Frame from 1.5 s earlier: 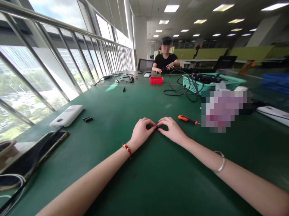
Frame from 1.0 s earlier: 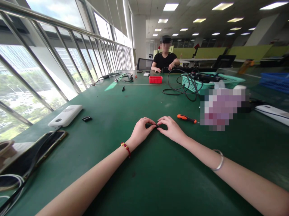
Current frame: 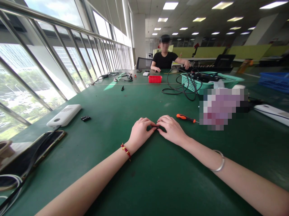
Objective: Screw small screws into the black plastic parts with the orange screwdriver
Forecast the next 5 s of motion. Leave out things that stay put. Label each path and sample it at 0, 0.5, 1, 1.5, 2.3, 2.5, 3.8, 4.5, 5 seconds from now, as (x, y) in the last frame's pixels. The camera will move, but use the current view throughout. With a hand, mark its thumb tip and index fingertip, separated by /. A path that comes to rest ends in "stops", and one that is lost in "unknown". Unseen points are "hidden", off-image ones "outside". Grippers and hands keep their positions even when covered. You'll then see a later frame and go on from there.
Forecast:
orange and black screwdriver: (187, 118) (187, 118) (187, 118) (187, 118) (187, 118) (187, 118) (174, 92) (166, 105) (165, 108)
right hand: (159, 129)/(156, 129) (159, 129)/(157, 127) (156, 128)/(155, 128) (157, 127)/(156, 129) (161, 129)/(159, 131) (161, 129)/(159, 130) (169, 90)/(172, 88) (162, 103)/(166, 100) (160, 105)/(164, 102)

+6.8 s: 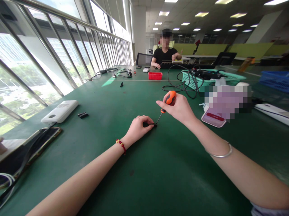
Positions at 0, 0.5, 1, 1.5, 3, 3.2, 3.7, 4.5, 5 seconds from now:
orange and black screwdriver: (166, 105) (165, 104) (168, 106) (169, 109) (161, 122) (161, 122) (161, 122) (161, 122) (168, 120)
left hand: (153, 126)/(153, 126) (153, 126)/(153, 125) (153, 126)/(153, 125) (153, 126)/(153, 125) (155, 126)/(155, 125) (156, 126)/(155, 125) (156, 124)/(155, 124) (155, 133)/(155, 131) (155, 128)/(155, 125)
right hand: (158, 103)/(166, 104) (158, 105)/(166, 104) (158, 104)/(165, 105) (159, 105)/(165, 111) (159, 127)/(159, 126) (159, 127)/(159, 126) (160, 127)/(159, 126) (161, 128)/(159, 126) (169, 121)/(167, 121)

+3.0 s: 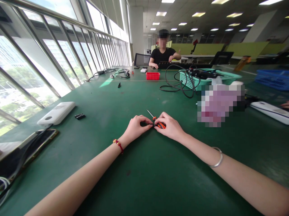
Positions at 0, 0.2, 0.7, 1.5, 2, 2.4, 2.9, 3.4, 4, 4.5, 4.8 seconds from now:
orange and black screwdriver: (158, 122) (158, 122) (158, 122) (158, 121) (165, 119) (167, 119) stops
small black plastic part: (150, 124) (150, 124) (151, 124) (150, 129) (152, 126) (152, 127) (147, 126) (79, 126) (76, 128) (89, 127) (89, 126)
left hand: (152, 126)/(152, 125) (152, 125)/(152, 125) (152, 124)/(151, 124) (152, 133)/(152, 131) (151, 128)/(152, 125) (154, 131)/(156, 130) (149, 127)/(151, 128) (82, 127)/(79, 128) (71, 126)/(70, 126) (84, 123)/(85, 122) (87, 124)/(86, 122)
right hand: (156, 127)/(155, 126) (156, 127)/(156, 126) (156, 127)/(156, 126) (157, 128)/(156, 126) (166, 121)/(164, 121) (167, 120)/(167, 120) (166, 123)/(165, 120) stops

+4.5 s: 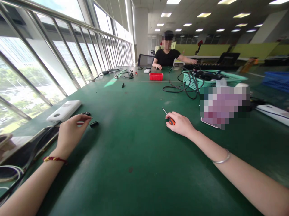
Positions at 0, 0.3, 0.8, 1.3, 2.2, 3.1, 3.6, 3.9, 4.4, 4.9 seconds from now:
small black plastic part: (94, 124) (94, 124) (93, 123) (94, 123) (157, 128) (156, 126) stops
left hand: (90, 121)/(90, 119) (92, 122)/(91, 120) (94, 124)/(93, 122) (95, 125)/(91, 120) (158, 129)/(161, 129) (156, 129)/(158, 127) stops
right hand: (168, 123)/(167, 121) (168, 123)/(167, 121) (168, 123)/(167, 121) (168, 123)/(167, 121) (166, 122)/(164, 119) (163, 128)/(161, 126) (162, 127)/(161, 127) (162, 127)/(160, 127) (162, 126)/(159, 126) (160, 125)/(160, 126)

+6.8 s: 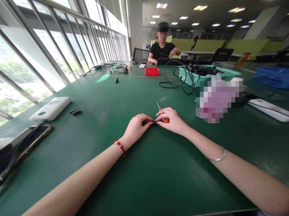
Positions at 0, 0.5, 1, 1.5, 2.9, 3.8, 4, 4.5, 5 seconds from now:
orange and black screwdriver: (163, 114) (162, 113) (163, 113) (179, 107) (175, 106) (164, 102) (167, 103) (167, 104) (165, 105)
right hand: (157, 122)/(156, 122) (164, 118)/(157, 117) (167, 117)/(161, 114) (179, 102)/(181, 105) (169, 98)/(180, 105) (163, 100)/(163, 98) (162, 99)/(166, 98) (163, 100)/(168, 99) (161, 105)/(162, 97)

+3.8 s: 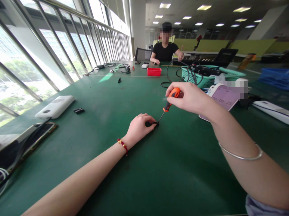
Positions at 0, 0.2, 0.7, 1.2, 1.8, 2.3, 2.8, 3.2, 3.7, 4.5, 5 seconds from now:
right hand: (169, 101)/(169, 99) (167, 100)/(172, 98) (168, 100)/(173, 100) (166, 106)/(168, 98) (165, 96)/(174, 101) (166, 103)/(169, 100) (163, 106)/(168, 106) (165, 97)/(172, 103) (167, 96)/(174, 100) (164, 104)/(168, 99) (161, 101)/(169, 96)

